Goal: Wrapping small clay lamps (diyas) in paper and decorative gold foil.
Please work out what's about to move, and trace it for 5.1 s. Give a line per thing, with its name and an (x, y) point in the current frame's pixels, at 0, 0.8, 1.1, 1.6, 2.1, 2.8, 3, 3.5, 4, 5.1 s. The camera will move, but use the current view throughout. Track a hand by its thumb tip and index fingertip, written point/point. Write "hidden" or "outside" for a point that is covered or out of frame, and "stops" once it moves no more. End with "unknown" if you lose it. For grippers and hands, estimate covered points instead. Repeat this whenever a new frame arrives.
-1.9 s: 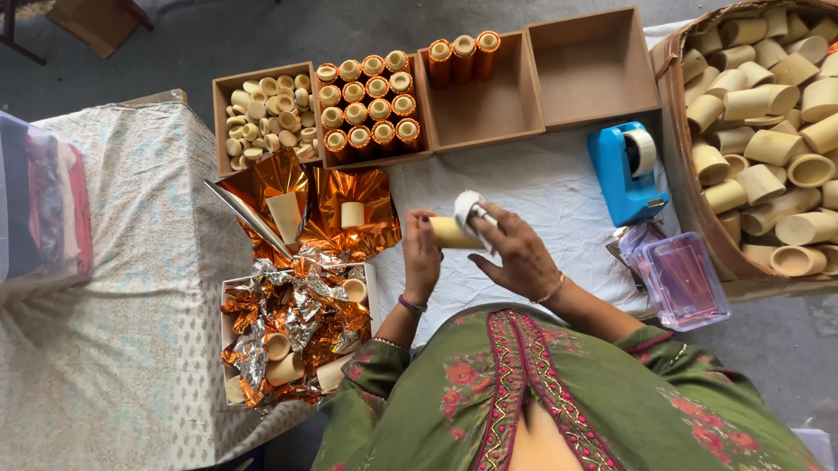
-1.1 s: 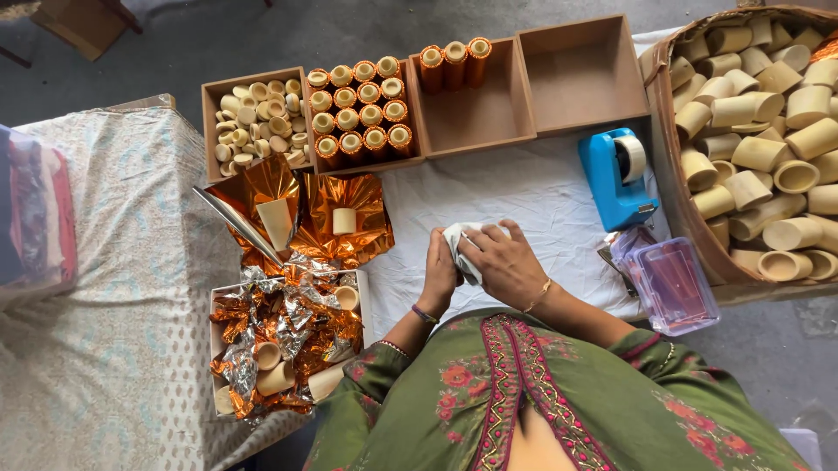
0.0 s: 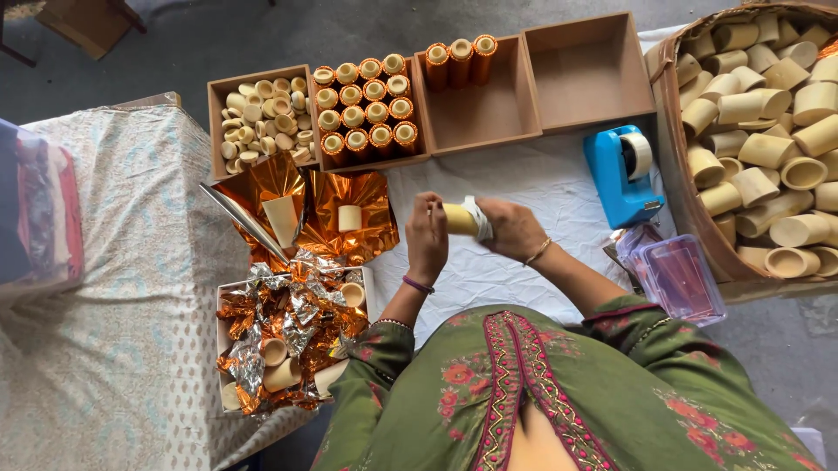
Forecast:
long cream hollow cylinder: (457, 220) (463, 216) (452, 216) (470, 255) (466, 244) (460, 231) (467, 222) (459, 211) (464, 212) (477, 231)
white wiping cloth: (479, 218) (489, 218) (506, 205) (484, 250) (469, 240) (477, 223) (492, 211) (489, 218) (484, 223) (488, 206)
left hand: (437, 202)/(438, 200) (455, 216)/(446, 209) (433, 213)/(434, 211) (487, 254)/(475, 222) (457, 221)/(448, 199) (432, 216)/(448, 226) (471, 228)/(462, 215) (426, 204)/(441, 204) (461, 213)/(452, 203) (487, 238)/(472, 206)
right hand: (476, 235)/(472, 206) (493, 213)/(486, 205) (516, 222)/(517, 197) (480, 291)/(467, 255) (456, 257)/(457, 218) (472, 237)/(462, 207) (493, 202)/(486, 180) (473, 229)/(481, 209) (489, 201)/(486, 208) (481, 196)/(486, 195)

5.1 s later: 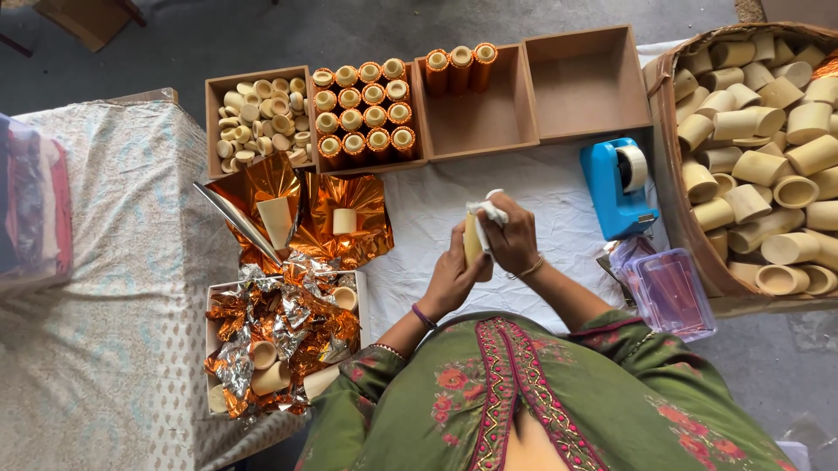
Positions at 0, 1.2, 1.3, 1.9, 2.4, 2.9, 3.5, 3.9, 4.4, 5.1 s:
long cream hollow cylinder: (475, 245) (438, 218) (447, 224) (496, 249) (496, 254) (452, 237) (467, 250) (447, 237) (456, 248) (456, 246)
white wiping cloth: (487, 220) (461, 233) (471, 254) (509, 233) (511, 233) (470, 231) (493, 239) (472, 252) (476, 239) (473, 227)
left hand: (485, 252)/(470, 220) (443, 214)/(433, 217) (455, 221)/(440, 221) (505, 267)/(498, 241) (499, 271)/(502, 255) (472, 233)/(457, 227) (483, 253)/(464, 232) (456, 232)/(449, 224) (465, 239)/(450, 226) (470, 244)/(451, 227)
right hand: (480, 210)/(485, 209) (455, 250)/(458, 214) (468, 235)/(457, 217) (515, 205)/(493, 214) (505, 198)/(487, 210) (463, 253)/(469, 214) (492, 230)/(473, 253) (465, 272)/(472, 225) (476, 257)/(466, 233) (477, 238)/(464, 241)

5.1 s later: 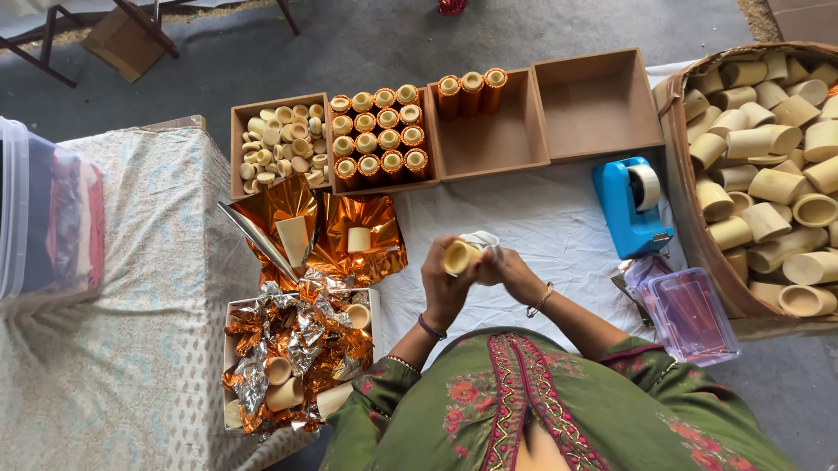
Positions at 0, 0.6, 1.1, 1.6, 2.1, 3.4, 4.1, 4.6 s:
long cream hollow cylinder: (465, 260) (507, 264) (492, 254) (498, 248) (481, 238) (519, 232) (500, 239) (507, 236)
white wiping cloth: (482, 242) (510, 240) (523, 228) (525, 228) (518, 217) (543, 214) (535, 226) (536, 215)
left hand: (478, 258)/(460, 241) (521, 283)/(504, 244) (508, 275)/(494, 231) (501, 264)/(486, 241) (471, 248)/(464, 236) (526, 248)/(513, 225) (494, 244)/(479, 233) (511, 252)/(485, 229)
right hand: (486, 253)/(473, 256) (515, 247)/(505, 240) (514, 250)/(518, 239) (521, 227)/(511, 234) (513, 223)/(509, 224) (543, 211)/(533, 215) (527, 227)/(524, 230) (535, 213)/(524, 212)

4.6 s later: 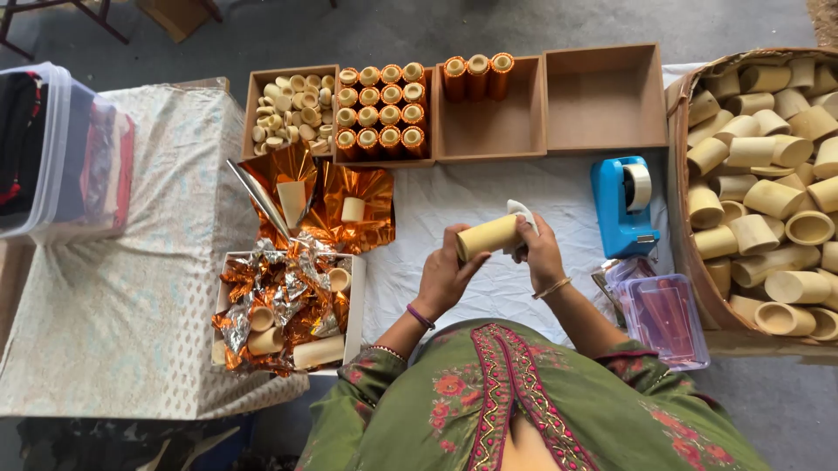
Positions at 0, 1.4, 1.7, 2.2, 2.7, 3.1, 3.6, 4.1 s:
long cream hollow cylinder: (488, 237) (483, 283) (484, 251) (489, 262) (459, 235) (478, 238) (470, 240) (462, 245)
white wiping cloth: (522, 218) (500, 242) (498, 226) (502, 232) (501, 223) (488, 216) (494, 224) (540, 229)
left hand: (487, 252)/(465, 227) (495, 298)/(503, 289) (492, 265)/(472, 248) (497, 284)/(477, 261) (466, 236)/(459, 221) (486, 251)/(470, 219) (478, 250)/(455, 221) (436, 245)/(426, 218)
right hand: (520, 216)/(511, 214) (494, 270)/(495, 252) (494, 224)/(488, 224) (507, 253)/(502, 242) (505, 239)/(506, 234) (503, 227)/(489, 230) (497, 232)/(490, 237) (540, 238)/(551, 239)

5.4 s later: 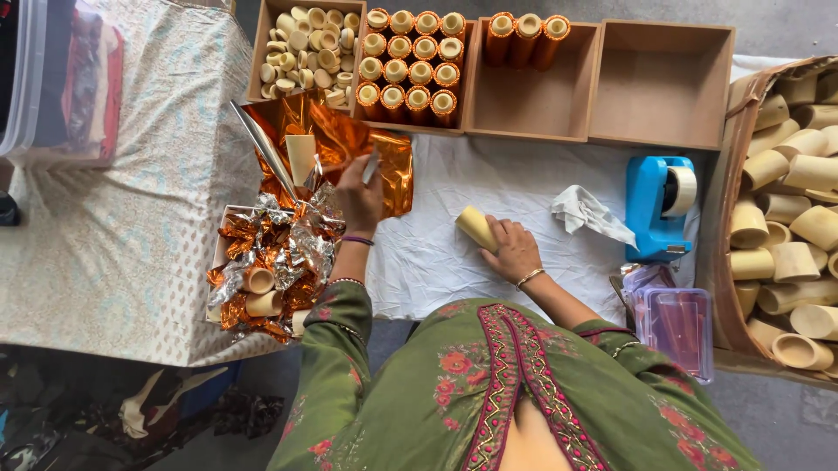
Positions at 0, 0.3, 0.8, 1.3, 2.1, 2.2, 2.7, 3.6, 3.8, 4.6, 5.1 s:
long cream hollow cylinder: (478, 229) (506, 223) (578, 209) (508, 216) (530, 227) (539, 226) (533, 198) (485, 223) (478, 224) stops
orange and silver foil sheet: (356, 150) (401, 166) (496, 194) (475, 190) (487, 185) (486, 190) (488, 189) (497, 201) stops
left hand: (377, 162)/(371, 157) (445, 181)/(441, 172) (448, 191)/(450, 181) (437, 196)/(415, 170) (470, 220)/(463, 205) (476, 235)/(466, 206) (466, 230)/(468, 236) (465, 253)/(451, 194) (462, 253)/(449, 193) (461, 255)/(448, 202) (465, 270)/(470, 241)
right hand: (482, 252)/(488, 216) (505, 235)/(511, 223) (569, 225)/(572, 206) (498, 232)/(507, 205) (530, 221)/(532, 213) (539, 222)/(544, 214) (531, 210)/(550, 190) (497, 235)/(490, 205) (489, 234)/(482, 208) stops

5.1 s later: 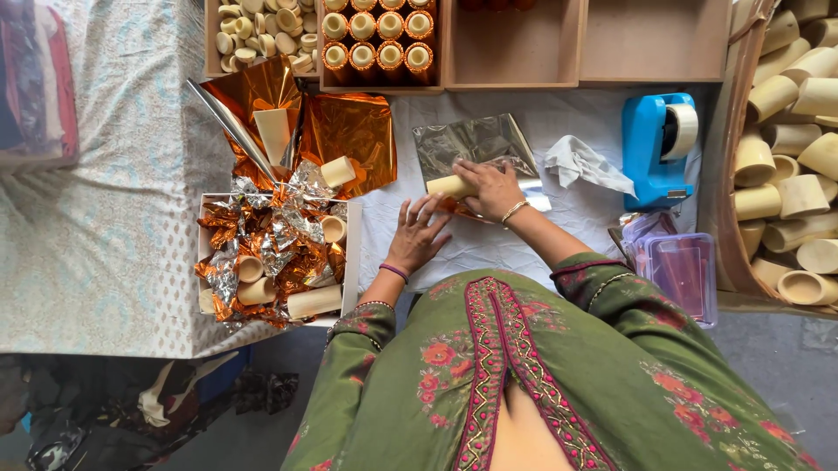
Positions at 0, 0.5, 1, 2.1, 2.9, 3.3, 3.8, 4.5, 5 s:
orange and silver foil sheet: (478, 165) (474, 159) (470, 160) (472, 159) (472, 153) stops
left hand: (449, 239)/(450, 210) (447, 205)/(444, 195) (437, 188)/(437, 176) (441, 185)/(436, 176) (450, 193)/(441, 169) stops
right hand: (468, 201)/(455, 166) (464, 193)/(455, 169) (475, 187)/(480, 141) (537, 149)/(551, 122) (463, 180)/(452, 172) (517, 163)/(515, 150) (677, 179)/(685, 178) (688, 175)/(692, 178) (686, 202)/(720, 184)

